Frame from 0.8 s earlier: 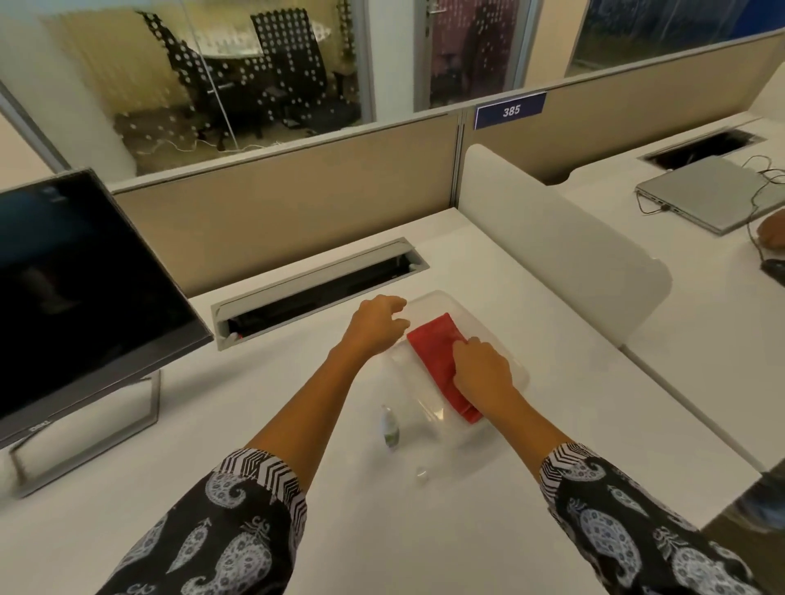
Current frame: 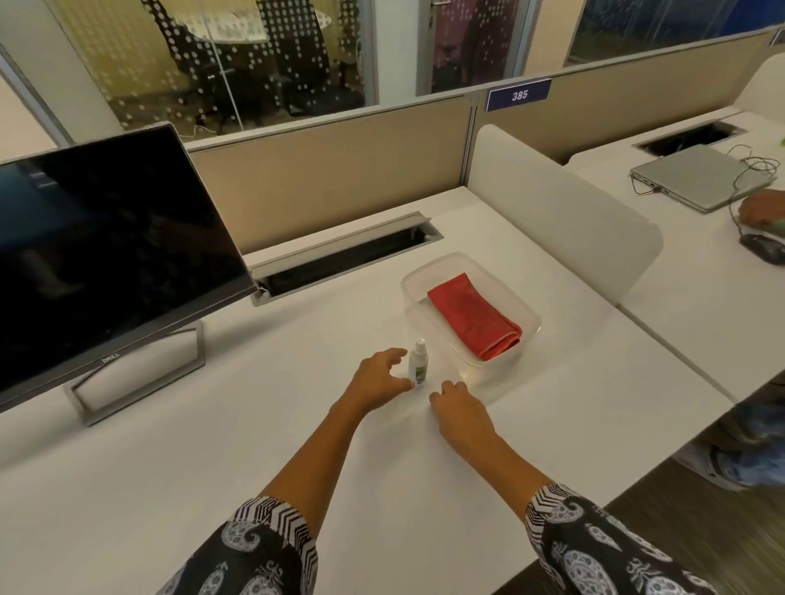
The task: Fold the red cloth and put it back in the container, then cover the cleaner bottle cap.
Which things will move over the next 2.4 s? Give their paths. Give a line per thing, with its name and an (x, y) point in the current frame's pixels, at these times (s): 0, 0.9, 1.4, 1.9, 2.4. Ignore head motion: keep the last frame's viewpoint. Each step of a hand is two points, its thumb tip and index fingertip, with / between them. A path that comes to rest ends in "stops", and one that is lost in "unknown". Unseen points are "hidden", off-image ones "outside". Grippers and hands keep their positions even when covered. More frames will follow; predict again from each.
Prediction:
small white spray bottle: (418, 364) (417, 363) (415, 367) (430, 300) (432, 290)
left hand: (413, 384)/(403, 350) (430, 366)/(423, 352) (422, 363)/(419, 353) (439, 292)/(430, 284) (424, 282)/(419, 266)
right hand: (441, 406)/(434, 395) (416, 355)/(414, 337) (410, 354)/(412, 339) (424, 272)/(428, 273) (429, 276)/(432, 276)

